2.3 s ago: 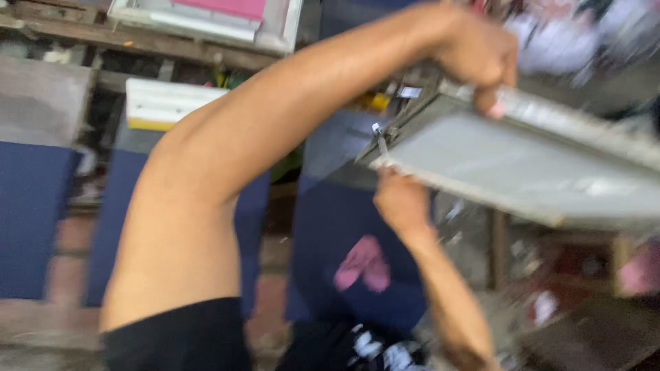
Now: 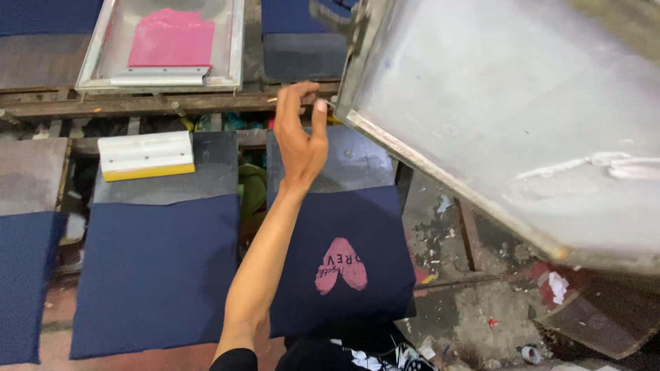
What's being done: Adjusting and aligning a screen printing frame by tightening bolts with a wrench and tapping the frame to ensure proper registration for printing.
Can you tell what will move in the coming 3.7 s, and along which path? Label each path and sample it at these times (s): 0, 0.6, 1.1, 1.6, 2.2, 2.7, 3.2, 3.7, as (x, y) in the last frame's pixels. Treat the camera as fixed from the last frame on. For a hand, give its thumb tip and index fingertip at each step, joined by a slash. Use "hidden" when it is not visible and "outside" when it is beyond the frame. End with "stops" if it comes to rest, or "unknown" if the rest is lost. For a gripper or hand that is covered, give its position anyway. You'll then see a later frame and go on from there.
screen printing frame with white ink and FOREVER stencil: (526, 113) (478, 162) (386, 224) (361, 233) (345, 225) (340, 216) (339, 220) (341, 227)
small silver open-end wrench: hidden hidden (516, 265) (451, 239) (429, 222) (418, 213) hidden hidden
right hand: (658, 143)/(646, 135) outside (505, 243)/(513, 272) (439, 230)/(438, 242) (422, 216)/(421, 226) (414, 214)/(413, 223) (413, 210)/(420, 224) (419, 207)/(426, 219)

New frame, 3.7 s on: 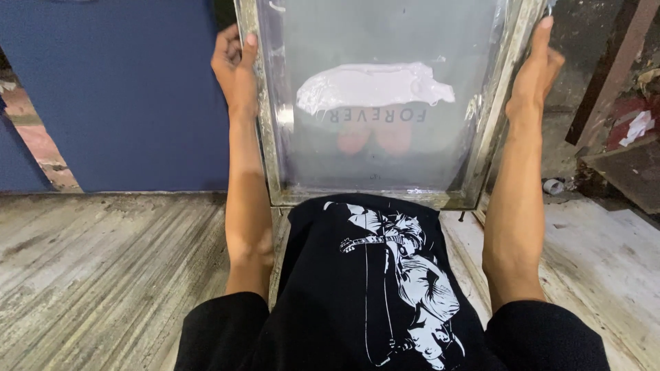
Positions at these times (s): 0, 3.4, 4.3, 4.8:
screen printing frame with white ink and FOREVER stencil: (382, 57) (390, 45) (383, 17) outside
small silver open-end wrench: hidden (556, 20) outside outside
left hand: (251, 34)/(240, 25) (256, 23)/outside outside outside
right hand: (547, 26)/(539, 46) (531, 23)/(523, 46) outside outside

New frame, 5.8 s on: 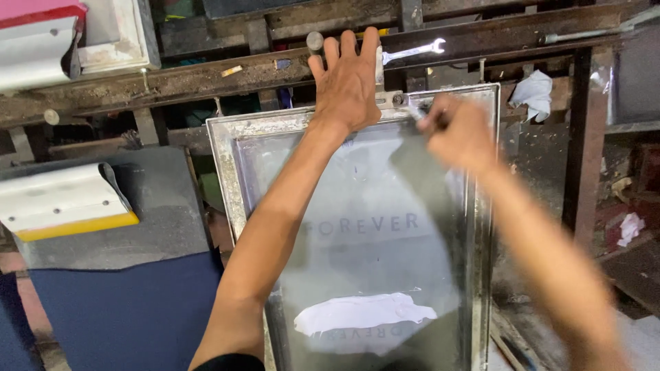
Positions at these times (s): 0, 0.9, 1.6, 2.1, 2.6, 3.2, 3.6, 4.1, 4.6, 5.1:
screen printing frame with white ink and FOREVER stencil: (363, 258) (370, 258) (372, 255) (371, 252) (364, 256) (369, 249) (366, 243) (360, 274) (360, 267) (359, 267)
small silver open-end wrench: (421, 115) (421, 76) (405, 73) (404, 73) (402, 122) (390, 143) (400, 101) (390, 102) (389, 93) (375, 121)
left hand: (358, 111)/(373, 46) (359, 109)/(372, 56) (361, 111)/(373, 54) (357, 116)/(373, 56) (351, 115)/(370, 58) (358, 114)/(356, 51) (268, 164)/(261, 148) (262, 173)/(250, 155) (260, 170)/(250, 159) (266, 172)/(250, 158)
right hand: (425, 120)/(422, 124) (431, 66)/(430, 64) (429, 49)/(407, 64) (408, 60)/(411, 64) (403, 134)/(393, 142) (398, 155)/(392, 157) (430, 111)/(420, 105) (407, 111)/(408, 107) (404, 88)/(404, 89) (378, 145)/(374, 145)

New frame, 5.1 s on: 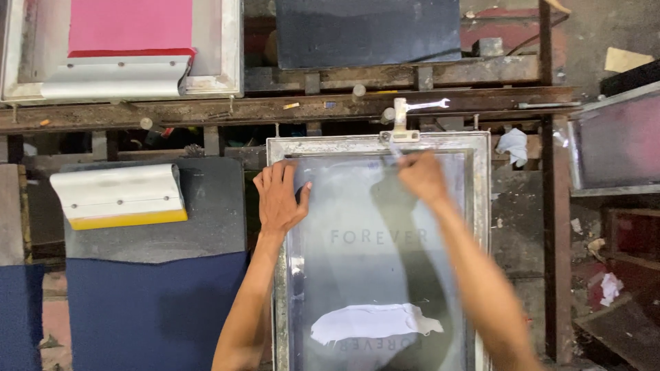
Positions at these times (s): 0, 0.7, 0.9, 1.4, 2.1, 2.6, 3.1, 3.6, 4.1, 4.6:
small silver open-end wrench: (396, 153) (419, 132) (404, 128) (393, 151) (436, 145) (399, 126) (380, 153) (361, 156) (411, 139) (394, 153)
right hand: (397, 171)/(393, 172) (431, 131)/(429, 135) (420, 121)/(419, 124) (385, 175)/(383, 177) (425, 146)/(428, 149) (415, 114)/(411, 117) (370, 169)/(364, 179) (350, 163)/(339, 175) (418, 141)/(417, 143) (403, 162)/(399, 171)

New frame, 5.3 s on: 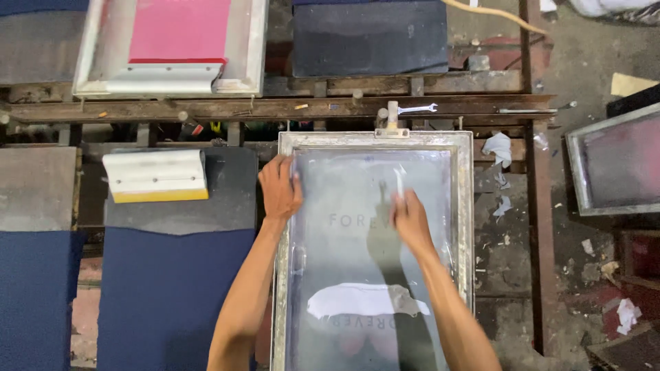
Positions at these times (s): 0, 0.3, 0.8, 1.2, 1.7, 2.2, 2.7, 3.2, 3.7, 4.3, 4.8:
screen printing frame with white ink and FOREVER stencil: (373, 256) (371, 263) (373, 287) (370, 269) (369, 272) (370, 282) (371, 283) (371, 282) (371, 280) (371, 288) (368, 288)
small silver open-end wrench: (400, 185) (500, 363) outside outside outside hidden hidden hidden hidden hidden hidden
left hand: (295, 178)/(293, 162) (279, 336)/(268, 324) outside outside/(274, 367) (276, 359)/(266, 343) (271, 357)/(274, 345) (274, 355)/(269, 336) (271, 354)/(269, 339) (271, 354)/(272, 341) (286, 336)/(275, 299) (285, 321)/(277, 299)
right hand: (401, 201)/(395, 209) (488, 361)/(492, 368) outside outside outside outside outside outside outside (483, 353)/(495, 345) (479, 340)/(484, 360)

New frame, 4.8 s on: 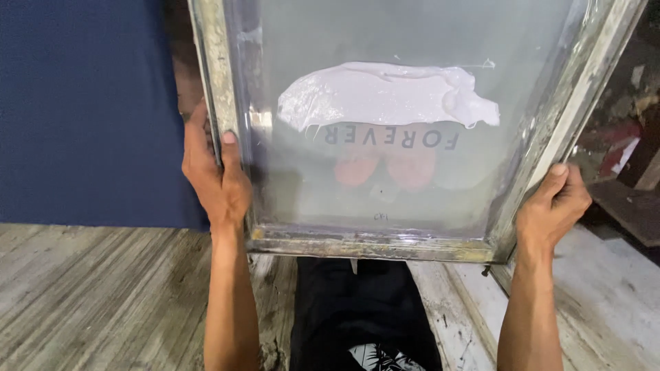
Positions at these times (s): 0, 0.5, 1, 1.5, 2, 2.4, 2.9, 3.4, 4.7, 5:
screen printing frame with white ink and FOREVER stencil: (397, 72) (396, 68) (397, 63) (399, 63) (398, 62) (399, 54) (396, 53) stops
small silver open-end wrench: hidden hidden hidden (361, 206) (332, 201) (332, 201) (579, 196) (610, 117) (614, 112) (616, 100)
left hand: (225, 128)/(209, 91) (223, 135)/(214, 114) (223, 139)/(214, 118) (229, 138)/(212, 112) (228, 138)/(212, 113) (229, 138)/(212, 114) (238, 134)/(211, 86) (230, 104)/(213, 71) (230, 102)/(214, 71) (230, 100)/(215, 76)
right hand: (569, 163)/(555, 190) (567, 157)/(547, 180) (569, 158)/(549, 180) (358, 188)/(368, 152) (331, 191)/(366, 145) (328, 192)/(367, 143) (553, 175)/(564, 155) (574, 115)/(598, 126) (580, 107)/(581, 134) (581, 102)/(585, 115)

